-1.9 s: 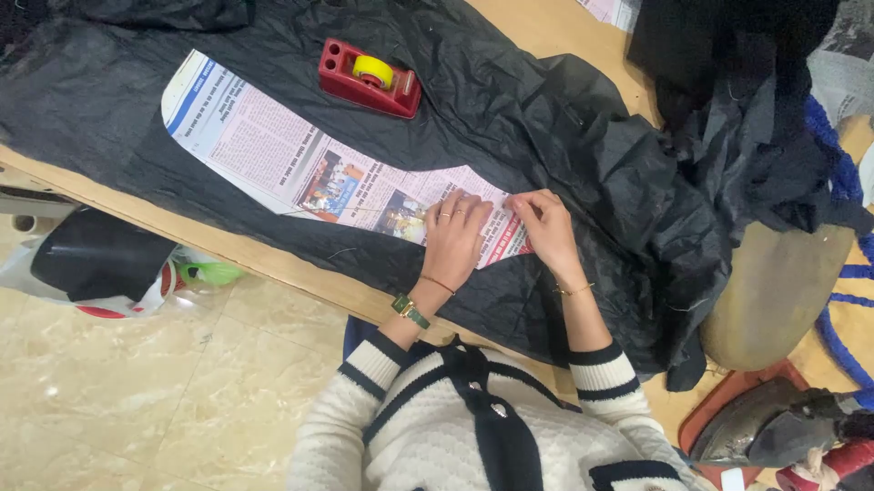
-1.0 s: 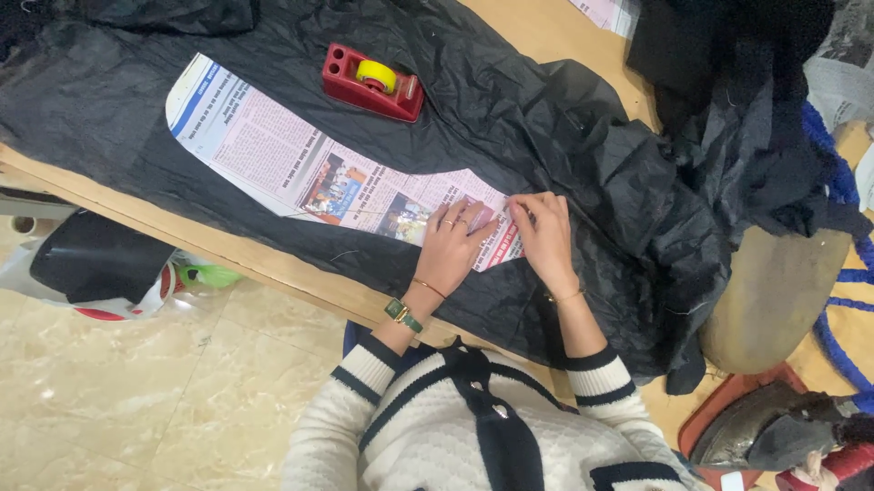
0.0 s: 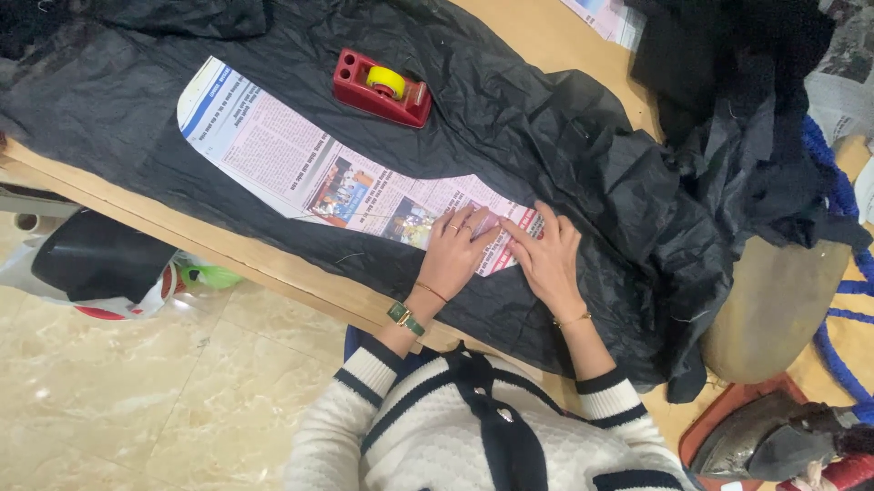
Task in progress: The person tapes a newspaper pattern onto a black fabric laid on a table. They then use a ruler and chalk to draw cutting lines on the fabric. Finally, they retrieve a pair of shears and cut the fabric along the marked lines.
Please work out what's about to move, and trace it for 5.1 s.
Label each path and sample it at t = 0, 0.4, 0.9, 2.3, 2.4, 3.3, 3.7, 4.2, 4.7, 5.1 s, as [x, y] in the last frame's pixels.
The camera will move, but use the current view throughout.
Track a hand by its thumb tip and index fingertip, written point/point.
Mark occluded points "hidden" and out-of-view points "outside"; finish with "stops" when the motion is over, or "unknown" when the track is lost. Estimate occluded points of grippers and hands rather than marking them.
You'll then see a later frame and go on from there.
left hand: [481, 241]/[498, 229] [477, 242]/[491, 232] [477, 248]/[487, 241] [495, 209]/[488, 204] [496, 209]/[488, 204] [482, 233]/[487, 213] [485, 286]/[481, 246] [354, 252]/[311, 217] [274, 212]/[267, 182] [382, 120]/[381, 47]
right hand: [512, 243]/[503, 222] [526, 227]/[522, 202] [512, 224]/[515, 206] [510, 218]/[518, 211] [510, 218]/[517, 210] [523, 226]/[519, 202] [521, 246]/[526, 212] [521, 247]/[533, 211] [430, 145]/[433, 121] [408, 77]/[409, 72]

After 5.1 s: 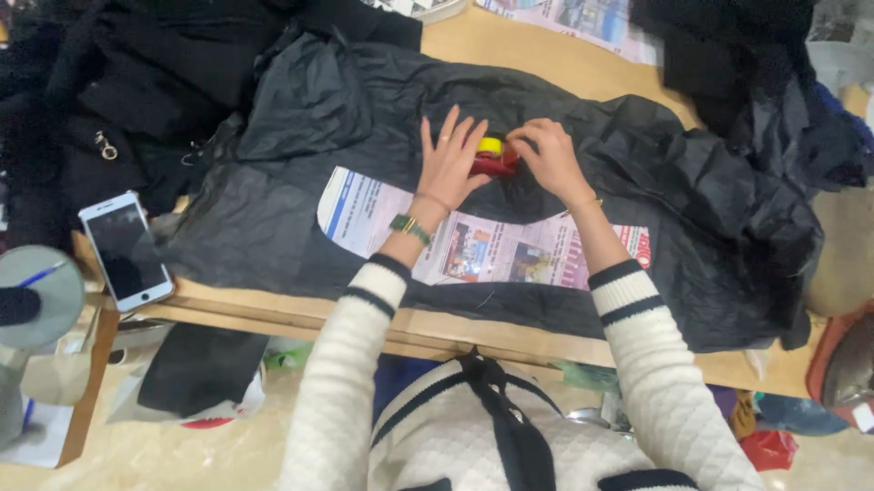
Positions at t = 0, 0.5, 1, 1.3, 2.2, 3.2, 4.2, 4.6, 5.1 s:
left hand: [488, 179]/[487, 122] [496, 176]/[491, 133] [494, 173]/[489, 131] [493, 172]/[490, 127] [489, 151]/[483, 143] [497, 152]/[509, 148] stops
right hand: [511, 139]/[508, 135] [510, 139]/[512, 138] [507, 139]/[515, 141] [530, 141]/[536, 145] [515, 130]/[517, 136] [525, 131]/[517, 138] [516, 141]/[515, 149] stops

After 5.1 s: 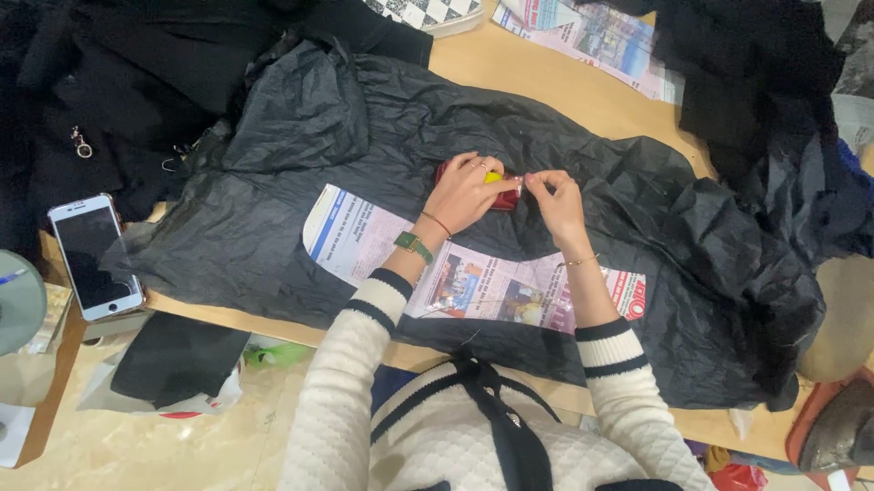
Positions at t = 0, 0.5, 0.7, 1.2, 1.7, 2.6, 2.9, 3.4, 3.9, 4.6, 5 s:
left hand: [501, 189]/[513, 187] [501, 189]/[515, 186] [501, 188]/[517, 186] [503, 190]/[518, 187] [502, 190]/[517, 186] [434, 348]/[435, 319] [438, 361]/[427, 322] [435, 358]/[423, 323] stops
right hand: [527, 175]/[525, 182] [525, 178]/[519, 186] [527, 180]/[520, 186] [530, 185]/[520, 188] [537, 195]/[527, 196] [470, 302]/[471, 305] [446, 308]/[449, 310] [438, 314]/[436, 316] [436, 312]/[436, 315] [423, 317]/[435, 313] [423, 315]/[434, 314]

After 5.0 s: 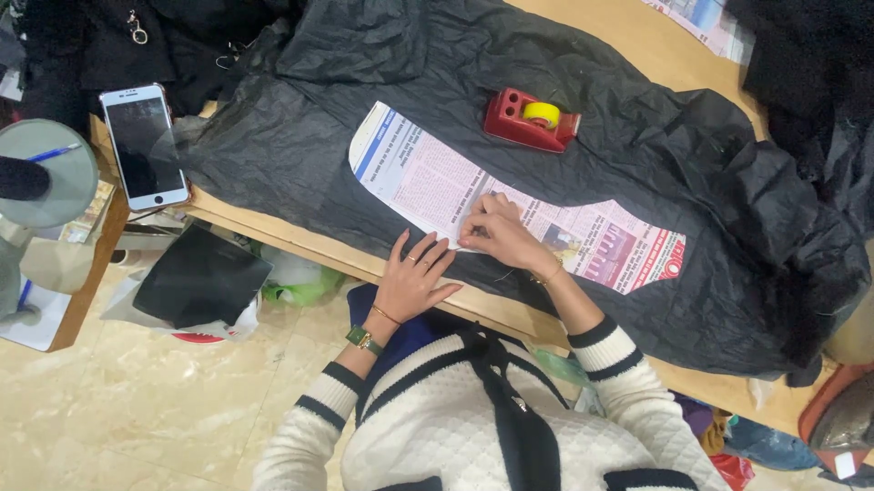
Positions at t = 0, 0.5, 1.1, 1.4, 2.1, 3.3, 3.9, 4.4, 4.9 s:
left hand: [463, 285]/[454, 254] [462, 286]/[455, 254] [463, 286]/[455, 255] [463, 285]/[455, 256] [462, 285]/[454, 254] [380, 196]/[361, 172] [360, 168]/[340, 133] [439, 228]/[442, 199] [322, 192]/[297, 173]
right hand: [458, 244]/[468, 245] [459, 244]/[468, 245] [458, 248]/[467, 245] [457, 248]/[467, 243] [464, 238]/[473, 231] [585, 274]/[607, 267] [644, 266]/[672, 268] [642, 293]/[682, 291] [628, 274]/[662, 260]

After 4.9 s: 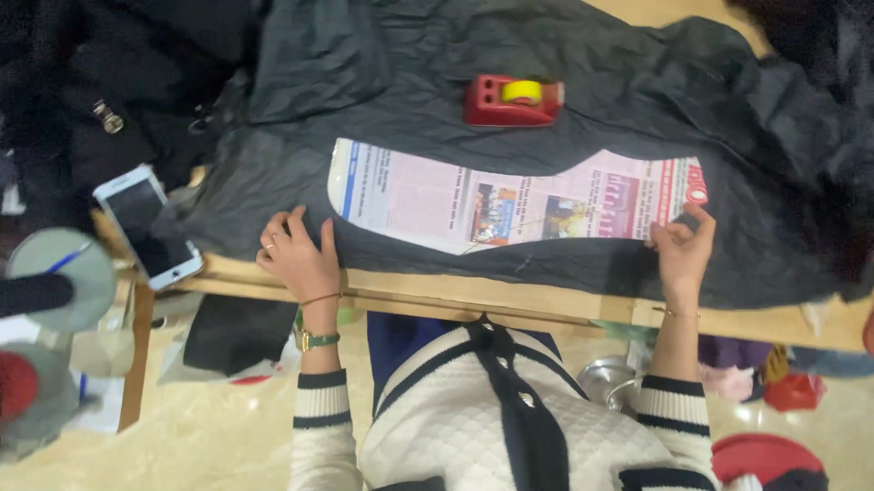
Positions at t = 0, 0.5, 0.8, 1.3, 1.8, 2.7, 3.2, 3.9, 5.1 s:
newspaper pattern piece: [508, 211] [550, 218] [532, 215] [530, 218] [521, 210] stops
white tailor's chalk: outside outside outside outside outside outside outside outside [740, 176]
left hand: [329, 223]/[301, 211] [386, 235]/[373, 210] [444, 240]/[446, 211] [460, 266]/[447, 216] [457, 261]/[453, 216] [450, 254]/[453, 218] [597, 255]/[607, 231] [676, 234]/[687, 222] [670, 215]/[695, 194]
right hand: [654, 227]/[687, 205] [692, 227]/[717, 215] [680, 222]/[705, 210] [679, 224]/[705, 213] [567, 235]/[576, 200] [724, 208]/[751, 186] [775, 271]/[781, 264] outside [744, 179]/[757, 162]

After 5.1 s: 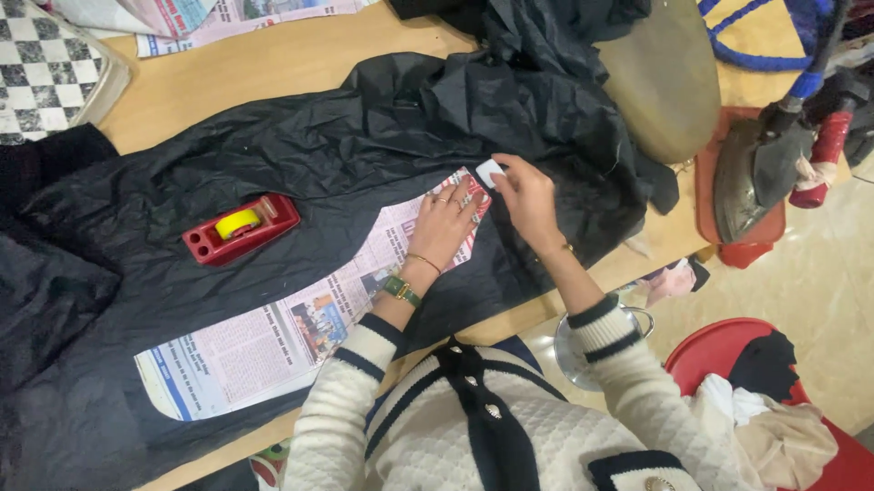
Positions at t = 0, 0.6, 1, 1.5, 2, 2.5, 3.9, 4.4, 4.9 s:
red tape dispenser with yellow roll: [240, 229] [240, 229] [240, 229] [240, 229] [240, 229] [240, 229] [240, 229] [247, 223] [261, 263]
white tailor's chalk: [489, 173] [471, 162] [512, 213] [507, 217] [495, 217] [523, 180] [477, 311] [420, 277] [425, 276]
left hand: [474, 222]/[481, 194] [473, 222]/[478, 199] [473, 221]/[478, 198] [470, 226]/[486, 201] [471, 232]/[486, 202] [471, 236]/[487, 203] [448, 246]/[456, 208] [259, 260]/[215, 206] [265, 293]/[226, 255]
right hand: [495, 174]/[493, 155] [471, 167]/[464, 150] [516, 220]/[508, 207] [509, 217]/[521, 206] [492, 214]/[505, 205] [521, 178]/[534, 169] [477, 318]/[480, 298] [415, 280]/[414, 276] [421, 277]/[421, 271]

